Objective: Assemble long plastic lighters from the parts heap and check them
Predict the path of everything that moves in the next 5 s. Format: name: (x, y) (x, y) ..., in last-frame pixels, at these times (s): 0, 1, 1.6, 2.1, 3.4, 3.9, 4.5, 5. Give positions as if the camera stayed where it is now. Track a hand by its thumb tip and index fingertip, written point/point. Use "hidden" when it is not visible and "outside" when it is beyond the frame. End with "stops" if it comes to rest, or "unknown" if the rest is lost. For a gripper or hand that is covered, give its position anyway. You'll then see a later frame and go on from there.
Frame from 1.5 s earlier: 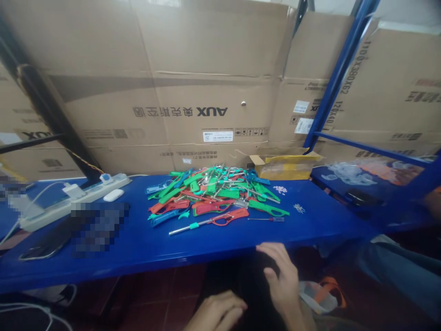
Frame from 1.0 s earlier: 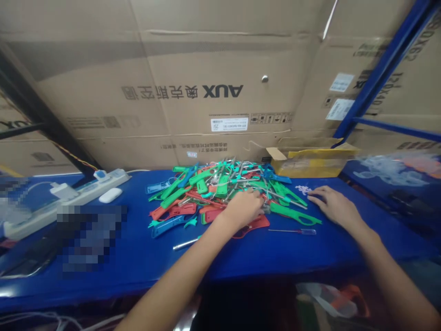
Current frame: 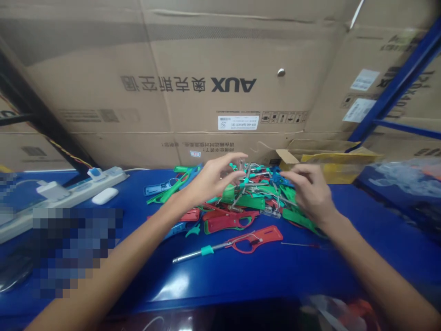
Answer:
small clear lighter gas tank: (238, 167) (221, 193) (225, 192) (225, 195) (228, 197) stops
left hand: (243, 175)/(247, 161) (221, 198)/(224, 193) (222, 200)/(229, 187) (226, 202)/(230, 194) (228, 207)/(234, 195) (232, 209)/(235, 201) (232, 209)/(231, 204) (229, 205)/(230, 196)
right hand: (291, 182)/(279, 175) (244, 182)/(238, 187) (238, 190)/(232, 195) (236, 189)/(232, 189) (238, 199)/(230, 194) (240, 198)/(237, 185) (241, 198)/(234, 188) (237, 195)/(230, 194)

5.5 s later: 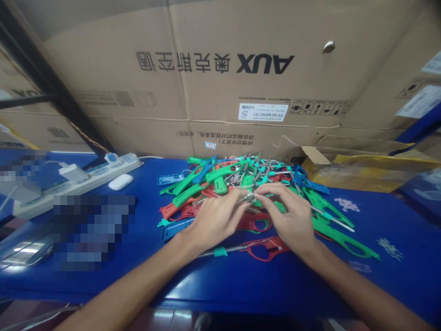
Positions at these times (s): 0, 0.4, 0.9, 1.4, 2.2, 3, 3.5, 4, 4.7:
small clear lighter gas tank: (247, 197) (248, 198) (249, 198) (248, 196) (253, 196) (247, 296) (260, 252) (268, 222) (297, 238)
left hand: (246, 204)/(247, 195) (248, 207)/(251, 198) (251, 208)/(255, 201) (247, 204)/(252, 193) (246, 203)/(253, 192) (237, 188)/(244, 184) unknown
right hand: (260, 196)/(256, 196) (261, 197)/(256, 199) (261, 195)/(259, 199) (256, 197)/(254, 196) (258, 202)/(253, 199) (259, 313)/(243, 287) (267, 263)/(257, 257) (272, 234)/(267, 228) (290, 248)/(289, 241)

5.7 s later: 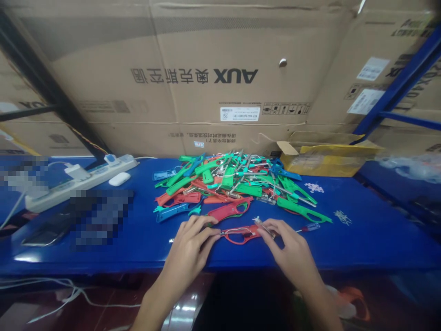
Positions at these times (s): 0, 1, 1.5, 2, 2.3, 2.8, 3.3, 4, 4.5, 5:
red long lighter body with metal tube: (234, 234) (233, 233) (233, 233) (243, 236) (245, 239) (248, 242) (238, 227) stops
small clear lighter gas tank: (265, 227) (265, 232) (264, 232) (262, 233) (262, 233) (261, 236) (271, 239) (260, 236) (259, 238) (257, 236)
left hand: (217, 235)/(221, 235) (218, 222)/(220, 215) (230, 214)/(230, 215) (238, 230)/(241, 231) (241, 234)/(243, 235) (243, 236)/(241, 242) (235, 230)/(243, 227) (236, 237)/(245, 235) stops
right hand: (261, 230)/(262, 225) (260, 235)/(263, 234) (260, 236)/(260, 233) (258, 238)/(260, 234) (258, 238)/(259, 234) (257, 238)/(257, 233) (267, 240)/(264, 233) (258, 242)/(253, 233) stops

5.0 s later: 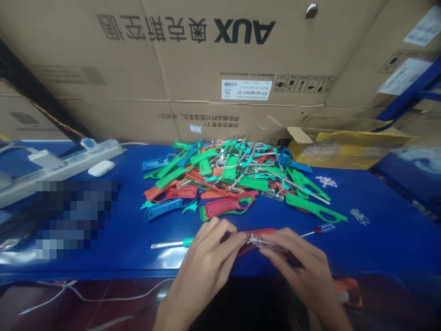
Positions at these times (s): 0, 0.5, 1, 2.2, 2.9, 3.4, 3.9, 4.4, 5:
small clear lighter gas tank: (265, 243) (263, 243) (258, 245) (260, 239) (258, 246) (258, 244) stops
right hand: (264, 250)/(260, 240) (262, 252)/(257, 242) (259, 253)/(251, 246) (263, 246)/(254, 238) (261, 251)/(252, 245) (261, 250)/(252, 242) stops

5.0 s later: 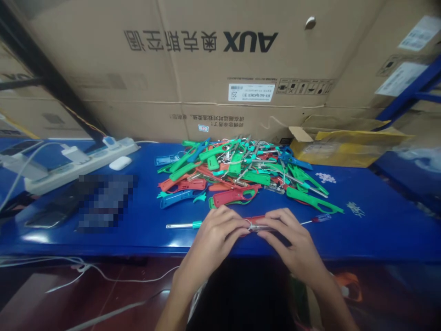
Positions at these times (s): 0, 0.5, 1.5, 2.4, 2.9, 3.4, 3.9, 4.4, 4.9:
red long lighter body with metal tube: (249, 220) (249, 220) (233, 224) stops
small clear lighter gas tank: (258, 227) (260, 222) (262, 219) (261, 220) (260, 222) (263, 221) (260, 222) (261, 221) (259, 214)
left hand: (250, 230)/(254, 230) (249, 226)/(254, 219) (216, 223)/(221, 225) (216, 223)/(222, 223) (215, 223)/(220, 223) (217, 224)/(221, 224) (216, 223)/(221, 223) (216, 223)/(220, 224) (222, 225)/(226, 214)
right hand: (263, 232)/(257, 226) (265, 226)/(256, 216) (264, 221)/(256, 217) (264, 222)/(254, 217) (263, 226)/(253, 221) (265, 225)/(253, 220) (264, 223)/(254, 221) (265, 223)/(254, 221) (263, 217)/(254, 213)

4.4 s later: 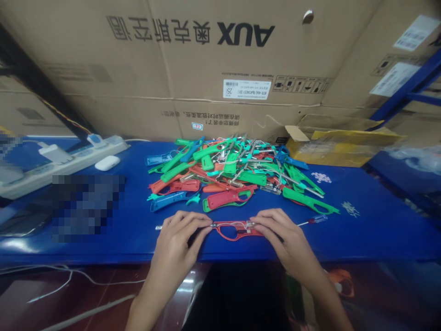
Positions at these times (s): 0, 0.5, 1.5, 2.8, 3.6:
red long lighter body with metal tube: (225, 227) (227, 227) (227, 227) (239, 222) (236, 221)
left hand: (209, 227)/(213, 228) (215, 230)/(219, 218) (241, 223)/(244, 217) (238, 230)/(241, 221) (238, 228)/(242, 220)
right hand: (260, 226)/(249, 224) (258, 220)/(248, 216) (253, 220)/(247, 219) (255, 216)/(250, 215) (256, 216)/(247, 218)

